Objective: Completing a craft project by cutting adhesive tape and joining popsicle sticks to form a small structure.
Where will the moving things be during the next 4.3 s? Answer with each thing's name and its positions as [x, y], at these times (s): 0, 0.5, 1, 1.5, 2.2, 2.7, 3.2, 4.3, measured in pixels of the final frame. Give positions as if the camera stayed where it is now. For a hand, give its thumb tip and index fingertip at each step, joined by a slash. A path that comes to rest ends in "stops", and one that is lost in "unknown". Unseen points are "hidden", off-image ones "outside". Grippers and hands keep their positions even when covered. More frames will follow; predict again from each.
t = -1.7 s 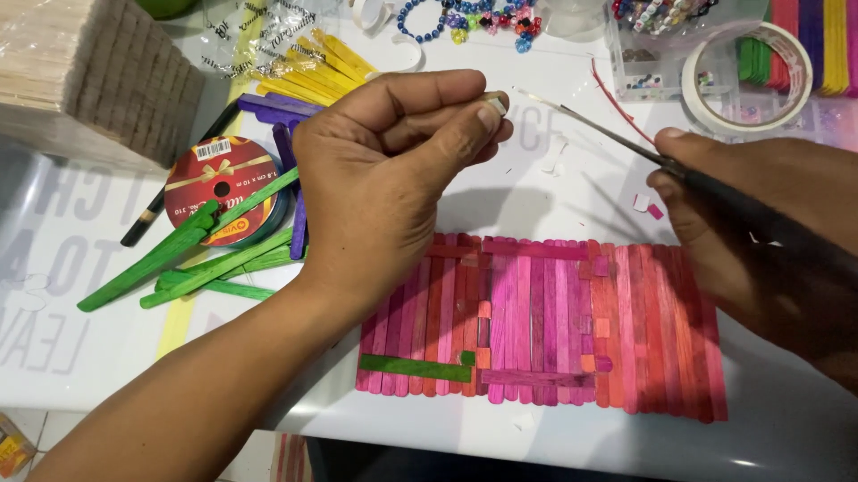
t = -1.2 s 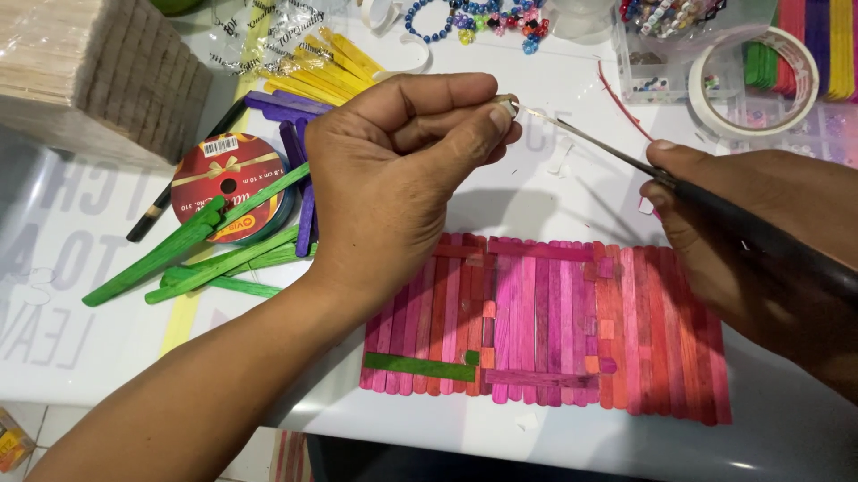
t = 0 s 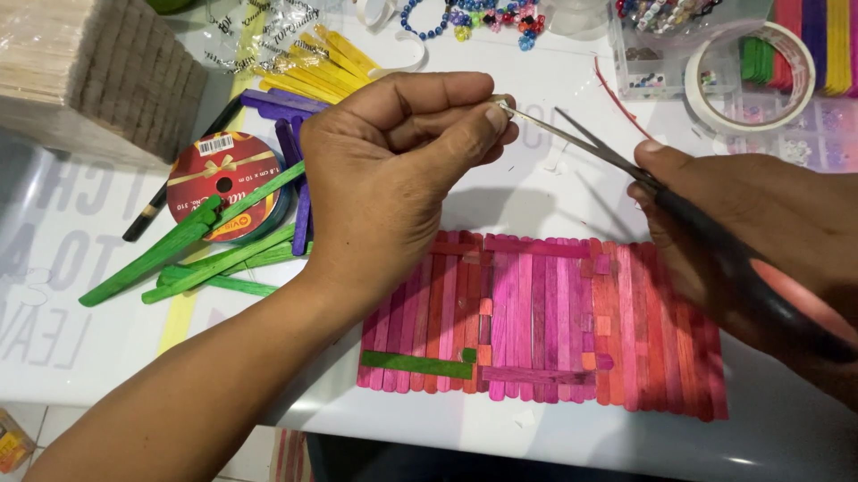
black scissors with red-lined handles: [649, 181] [668, 168] [655, 176] [662, 174] [634, 196] [619, 201] [657, 174] [638, 187]
right hand: [662, 222]/[651, 150] [663, 186]/[664, 150] [650, 195]/[653, 163] [656, 191]/[659, 168] [661, 223]/[650, 149] [662, 196]/[641, 168] [686, 234]/[665, 141] [696, 264]/[654, 153]

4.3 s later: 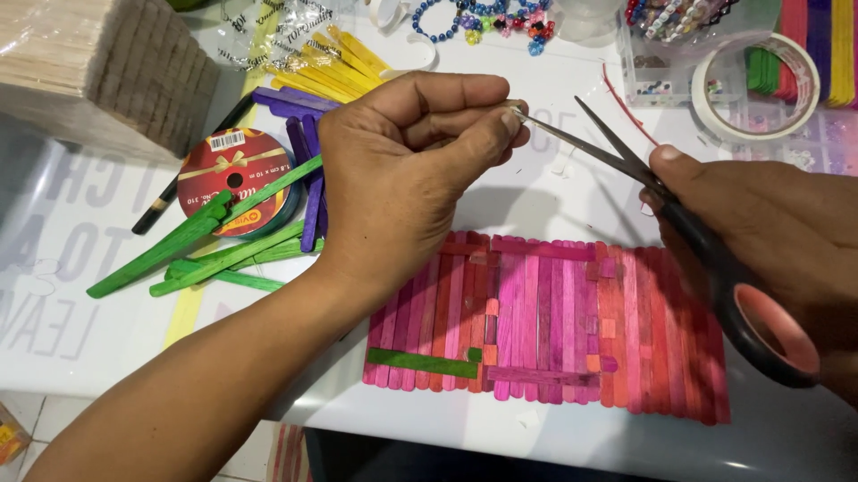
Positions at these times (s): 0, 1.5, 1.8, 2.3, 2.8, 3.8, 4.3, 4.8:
black scissors with red-lined handles: [653, 185] [598, 122] [616, 117] stops
small green popsicle stick piece: [516, 112] [548, 148] [563, 158] [596, 199] [601, 211] [605, 235] [603, 229] [598, 230]
left hand: [514, 116]/[500, 93] [547, 156]/[550, 132] [558, 168]/[555, 139] [586, 214]/[588, 193] [587, 234]/[592, 206] [599, 254]/[609, 217] [593, 247]/[608, 212] [593, 246]/[601, 212]
right hand: [704, 264]/[664, 154] [617, 128]/[590, 105] [629, 123]/[620, 99] [600, 181]/[612, 182] [606, 218]/[626, 210] [610, 247]/[631, 248] [599, 248]/[663, 274] [617, 264]/[639, 271]

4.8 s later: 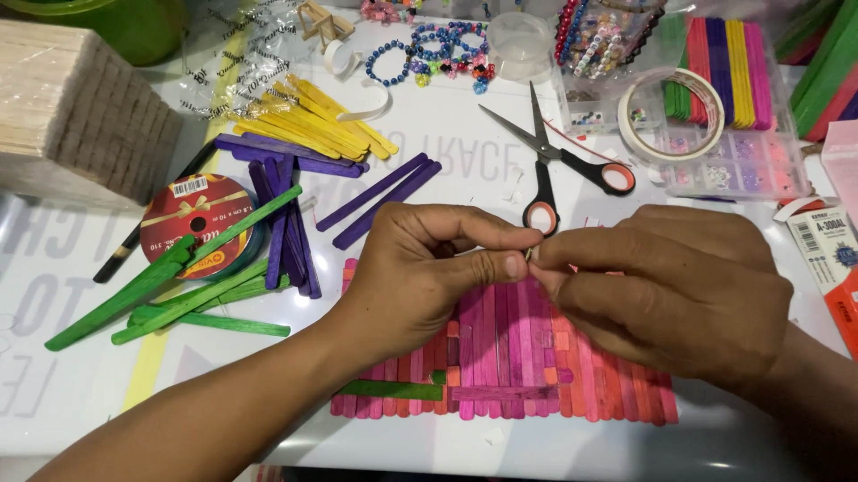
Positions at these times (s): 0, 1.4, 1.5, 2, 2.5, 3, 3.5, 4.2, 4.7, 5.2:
small green popsicle stick piece: [528, 254] [538, 266] [539, 268] [544, 289] [554, 284] [544, 276] [508, 215] [524, 252] [531, 275] [531, 257]
small white tape backing scrap: hidden hidden hidden hidden [555, 285] [553, 293] [622, 155] hidden hidden hidden
left hand: [527, 268]/[532, 238] [535, 277]/[543, 245] [538, 282]/[543, 253] [543, 297]/[549, 282] [550, 294]/[560, 276] [541, 283]/[551, 270] [500, 222]/[517, 217] [520, 256]/[531, 252] [527, 264]/[535, 271] [526, 254]/[527, 259]
right hand: [544, 284]/[563, 290] [543, 271]/[557, 257] [544, 272]/[558, 264] [534, 285]/[550, 267] [542, 295]/[563, 273] [547, 311]/[568, 285] [623, 153]/[621, 150] [554, 240]/[547, 221] [530, 277]/[548, 286] [528, 256]/[544, 262]

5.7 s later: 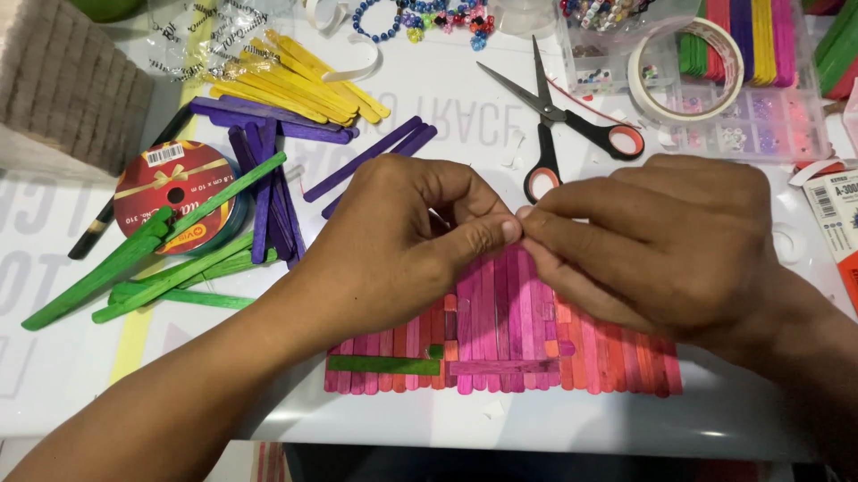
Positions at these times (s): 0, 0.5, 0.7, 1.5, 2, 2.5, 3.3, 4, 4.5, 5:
small green popsicle stick piece: [526, 228] [517, 229] [516, 224] [474, 248] [455, 247] stops
left hand: [518, 225]/[498, 260] [503, 221]/[512, 234] [487, 195]/[497, 224] [349, 295]/[370, 317] [450, 363]/[458, 272] [456, 372]/[456, 269] [457, 366]/[440, 297] [463, 364]/[451, 291] [455, 363]/[452, 279] [454, 367]/[461, 266]
right hand: [520, 234]/[539, 231] [516, 228]/[534, 231] [523, 219]/[533, 223] [483, 258]/[482, 257] [472, 255]/[470, 253] [473, 249]/[499, 261] [479, 250]/[515, 269] [485, 240]/[521, 261] [480, 243]/[492, 252] [482, 235]/[484, 251]

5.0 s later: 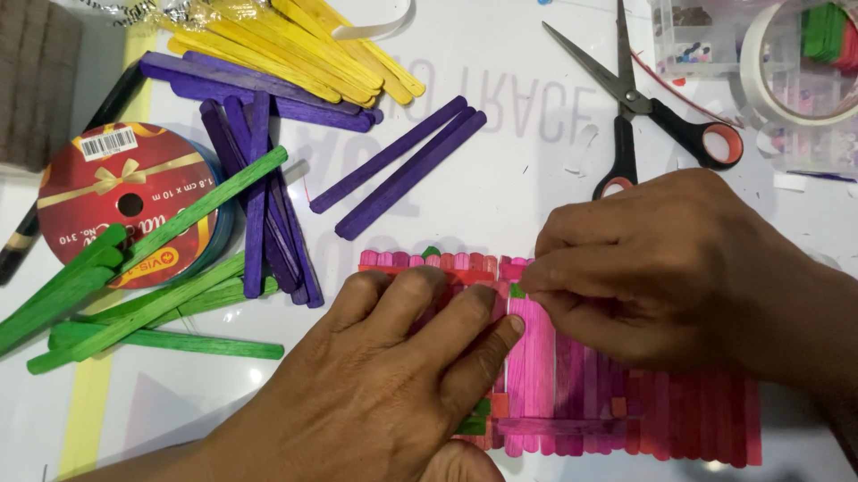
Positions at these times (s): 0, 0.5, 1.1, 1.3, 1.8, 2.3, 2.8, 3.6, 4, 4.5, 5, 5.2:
small green popsicle stick piece: [517, 291] [513, 289] [552, 324] [552, 324] [552, 324] [567, 111] [526, 151] [552, 163] [546, 159] [505, 217] [575, 300] [583, 312]
pink and red three-panel popsicle stick structure: [563, 360] [563, 360] [563, 360] [563, 360] [559, 356] [636, 169] [586, 164] [622, 216] [612, 225] [573, 273] [635, 364] [649, 384]
left hand: [521, 471]/[515, 312] [515, 475]/[514, 314] outside/[530, 300] [429, 475]/[408, 243] [418, 454]/[379, 268] [413, 319]/[382, 217] [506, 457]/[449, 211] outside/[493, 184] [293, 412]/[452, 173] [403, 337]/[460, 119] [474, 341]/[540, 236] [482, 349]/[550, 255]
right hand: [544, 274]/[547, 296] [558, 291]/[588, 330] [715, 306]/[721, 213] [737, 387]/[741, 235] [706, 380]/[713, 287] [768, 197]/outside [676, 318]/[719, 219] [717, 379]/[679, 157] [745, 376]/[680, 192] [745, 278]/[678, 211] [687, 336]/[667, 290] [612, 330]/[608, 307]

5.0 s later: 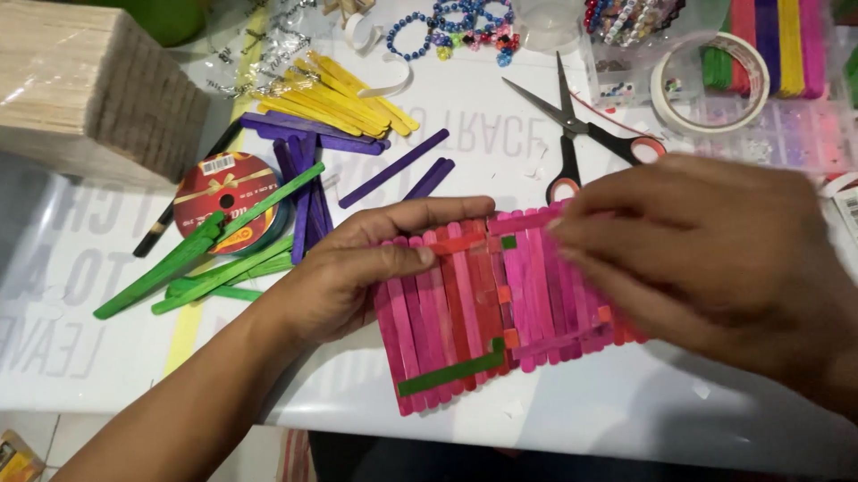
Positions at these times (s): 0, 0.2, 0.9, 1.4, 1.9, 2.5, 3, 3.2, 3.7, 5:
small green popsicle stick piece: [508, 242] [512, 249] [511, 256] [510, 261] [510, 258] [516, 270] [508, 269] [507, 268] [517, 275] [549, 251]
pink and red three-panel popsicle stick structure: [552, 285] [553, 289] [543, 290] [546, 295] [545, 286] [555, 307] [546, 304] [544, 304] [554, 314] [594, 295]
left hand: [436, 264]/[488, 207] [442, 270]/[494, 218] [455, 276]/[498, 226] [457, 280]/[501, 231] [454, 282]/[498, 228] [463, 285]/[506, 241] [459, 286]/[502, 241] [458, 287]/[500, 240] [464, 292]/[507, 245] [507, 178]/[559, 204]
right hand: [574, 253]/[559, 224] [522, 249]/[523, 238] [508, 251]/[519, 241] [509, 257]/[520, 252] [507, 265]/[525, 251] [519, 267]/[526, 259] [516, 267]/[521, 255] [514, 267]/[519, 247] [519, 266]/[518, 257] [558, 236]/[566, 237]

